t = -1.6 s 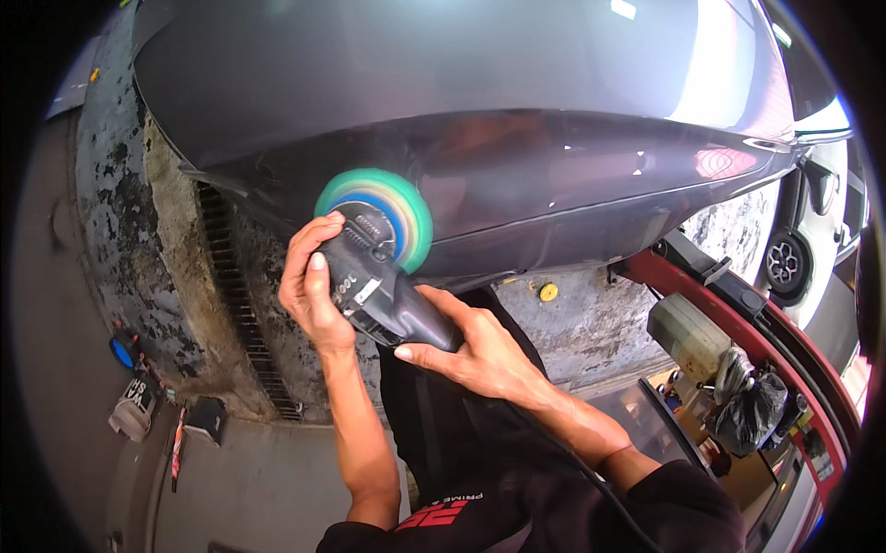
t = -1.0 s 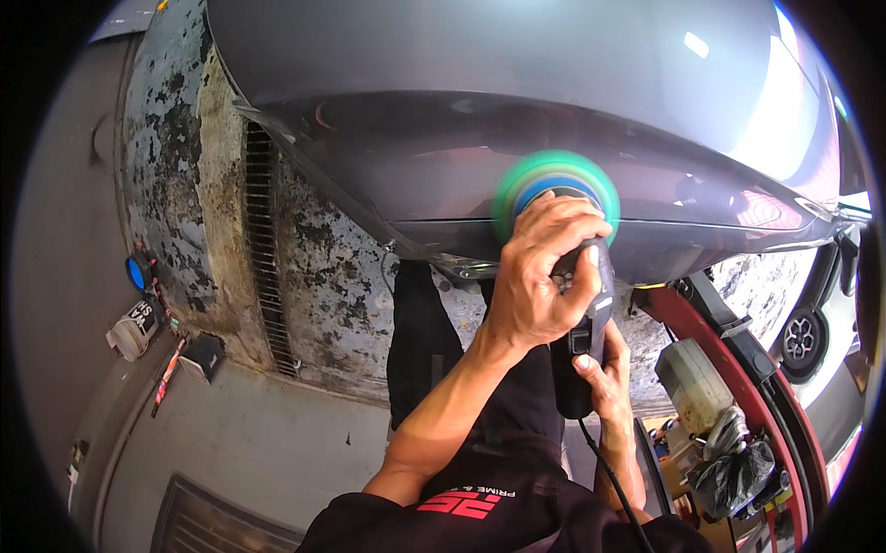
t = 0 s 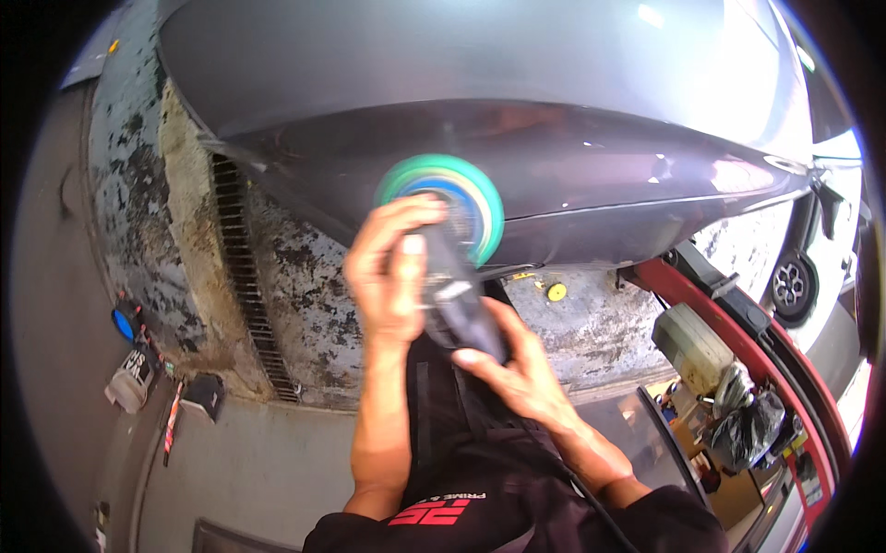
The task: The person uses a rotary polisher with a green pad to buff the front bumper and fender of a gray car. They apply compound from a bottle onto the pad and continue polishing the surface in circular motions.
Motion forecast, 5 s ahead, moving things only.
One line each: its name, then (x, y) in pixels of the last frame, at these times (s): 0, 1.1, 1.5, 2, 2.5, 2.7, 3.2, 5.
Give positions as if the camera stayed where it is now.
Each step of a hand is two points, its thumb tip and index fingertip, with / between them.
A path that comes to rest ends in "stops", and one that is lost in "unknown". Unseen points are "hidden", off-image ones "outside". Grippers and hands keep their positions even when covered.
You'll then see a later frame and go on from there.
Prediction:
black rotary polisher with green pad: (446, 270) (383, 170) (588, 156) (518, 155) (247, 164) (220, 161) (261, 149) outside
left hand: (411, 237)/(430, 213) (309, 176)/(323, 122) (601, 147)/(613, 112) (500, 116)/(513, 89) (196, 149)/(211, 123) (174, 158)/(188, 131) (201, 149)/(223, 115) outside
right hand: (451, 356)/(476, 299) (439, 255)/(448, 172) (594, 257)/(599, 181) (520, 255)/(534, 184) (252, 223)/(298, 173) (215, 219)/(263, 177) (274, 227)/(311, 178) outside/(578, 534)

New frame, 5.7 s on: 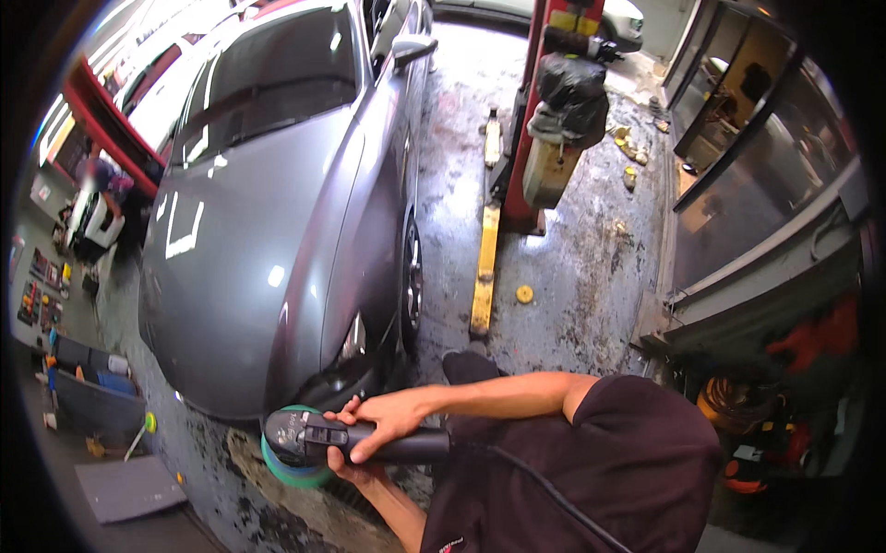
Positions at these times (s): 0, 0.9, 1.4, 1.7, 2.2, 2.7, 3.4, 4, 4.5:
black rotary polisher with green pad: (330, 440) (374, 483) (414, 524) (394, 534) outside outside outside outside outside
black compound bottle with purple label: (579, 44) (553, 38) (563, 44) (530, 44) (399, 297) (351, 440) (201, 512) outside (199, 544)
left hand: (327, 452)/(330, 411) (344, 503)/(351, 479) (390, 551)/(386, 518) (374, 552)/(372, 524) outside outside outside unknown
right hand: (363, 461)/(351, 430) (561, 62)/(563, 29) (562, 45)/(553, 20) (529, 47)/(520, 21) (450, 256)/(438, 221) (411, 393)/(405, 357) (253, 491)/(244, 464) (258, 547)/(258, 525) (241, 540)/(241, 519)

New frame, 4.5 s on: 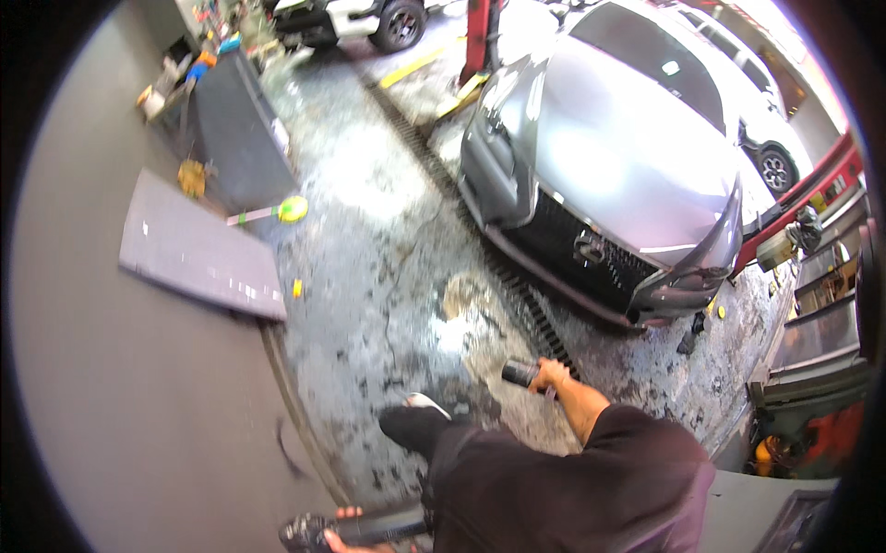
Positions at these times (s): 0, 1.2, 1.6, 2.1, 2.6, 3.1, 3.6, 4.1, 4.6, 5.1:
black rotary polisher with green pad: (339, 531) (248, 100) (355, 93) (414, 95) (410, 69) (416, 48) (438, 43) (437, 39) (426, 27) (424, 27)
black compound bottle with purple label: (529, 375) (463, 248) (455, 155) outside (439, 2) (449, 9) outside outside outside outside
left hand: (317, 535)/(332, 513) (272, 98)/(258, 96) (347, 106)/(340, 100) (394, 103)/(398, 92) (392, 73)/(403, 64) (402, 50)/(411, 45) (420, 45)/(429, 42) (420, 41)/(428, 39) (411, 29)/(423, 26) (409, 29)/(422, 27)
right hand: (531, 394)/(536, 367) (451, 250)/(480, 246) (440, 160)/(469, 155) outside (429, 3)/(448, 1) (447, 5)/(459, 8) outside outside outside outside

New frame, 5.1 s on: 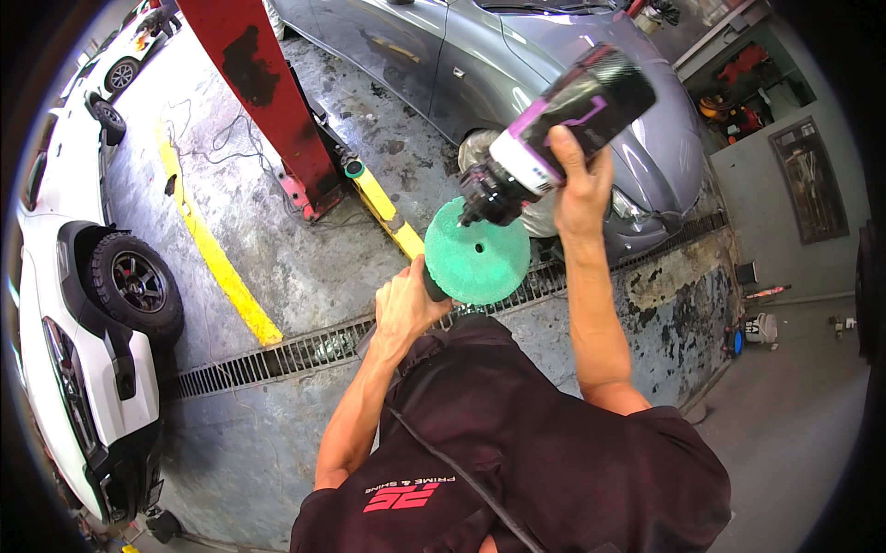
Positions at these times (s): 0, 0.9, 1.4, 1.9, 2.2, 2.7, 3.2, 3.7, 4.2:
black rotary polisher with green pad: (469, 259) (489, 222) (376, 182) (375, 136) (384, 126) (382, 137) (396, 141) (437, 133) (458, 151)
black compound bottle with purple label: (561, 134) (616, 165) (544, 281) (500, 318) (474, 339) (435, 370) (451, 342) (465, 366) (478, 378)
left hand: (452, 302)/(424, 260) (481, 261)/(458, 235) (371, 209)/(357, 197) (364, 155)/(359, 141) (373, 145)/(367, 132) (373, 154)/(371, 145) (395, 157)/(389, 150) (429, 144)/(428, 140) (445, 169)/(456, 153)
right hand: (559, 131)/(569, 113) (626, 156)/(631, 146) (562, 244)/(531, 242) (334, 390)/(328, 401) (331, 370)/(318, 371) (455, 328)/(440, 335) (467, 294)/(477, 326) (474, 325)/(503, 344) (478, 347)/(499, 351)

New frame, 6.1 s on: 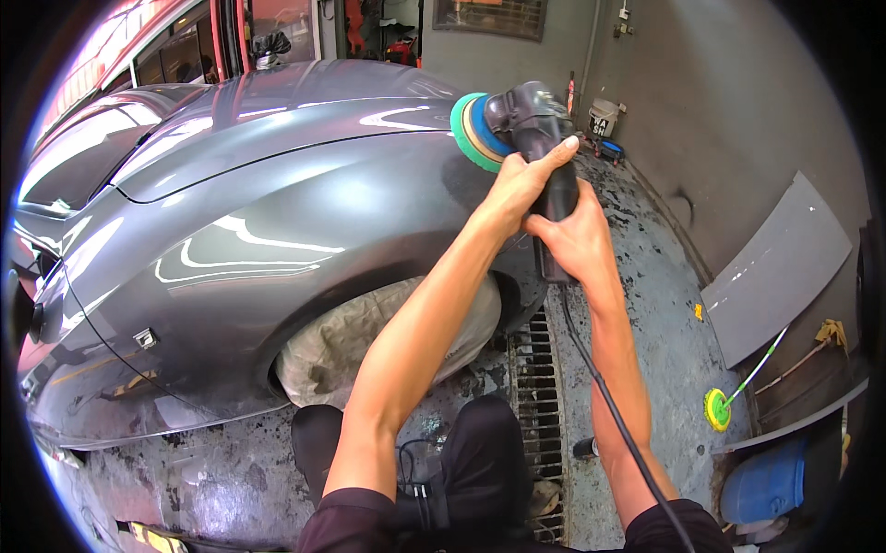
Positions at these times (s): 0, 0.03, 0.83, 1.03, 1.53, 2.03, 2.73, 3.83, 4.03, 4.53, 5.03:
black rotary polisher with green pad: (529, 149) (523, 151) (337, 243) (362, 246) (502, 249) (398, 280) (318, 236) (401, 233) (467, 212) (498, 262) (378, 276)
left hand: (572, 143)/(559, 168) (563, 144)/(551, 168) (385, 276)/(377, 241) (434, 310)/(417, 266) (521, 332)/(488, 283) (462, 343)/(400, 318) (338, 228)/(329, 238) (387, 142)/(376, 129) (478, 139)/(454, 128) (551, 240)/(542, 214) (411, 307)/(398, 259)
right hand: (531, 218)/(561, 191) (522, 218)/(554, 191) (380, 342)/(407, 259) (405, 353)/(438, 279) (449, 350)/(493, 324) (409, 385)/(443, 342) (347, 360)/(363, 233) (399, 297)/(431, 217) (479, 268)/(496, 212) (491, 345)/(492, 319) (387, 400)/(404, 330)

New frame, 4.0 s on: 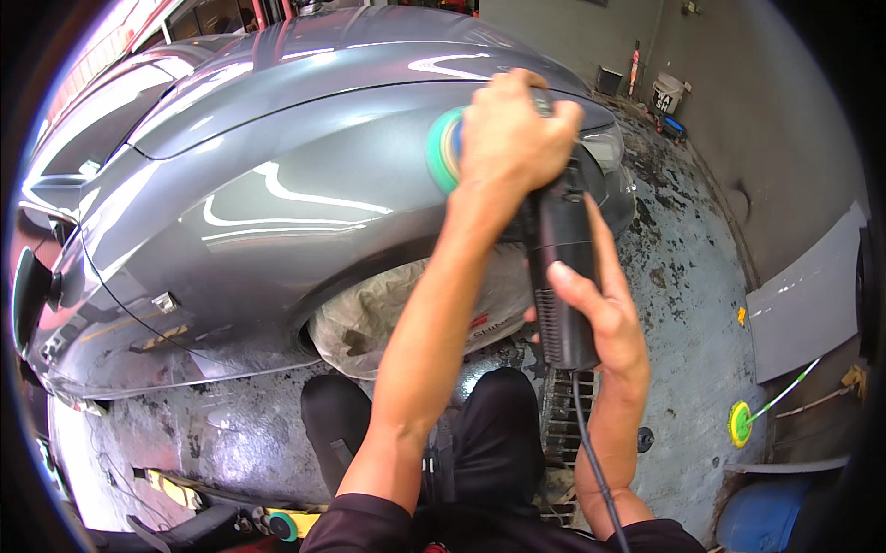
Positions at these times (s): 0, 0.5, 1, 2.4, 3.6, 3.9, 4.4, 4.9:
black rotary polisher with green pad: (543, 194) (566, 251) (429, 255) (409, 272) (611, 236) (617, 250) (615, 248) (608, 245)
left hand: (561, 107)/(530, 89) (627, 235)/(622, 204) (467, 303)/(458, 246) (446, 339)/(439, 297) (658, 198)/(642, 172) (660, 218)/(646, 192) stops
right hand: (555, 270)/(576, 198) (547, 345)/(550, 312) (426, 390)/(452, 314) (414, 383)/(420, 339) (635, 269)/(606, 266) (642, 278)/(604, 280) (640, 278)/(597, 282) (633, 276)/(590, 281)

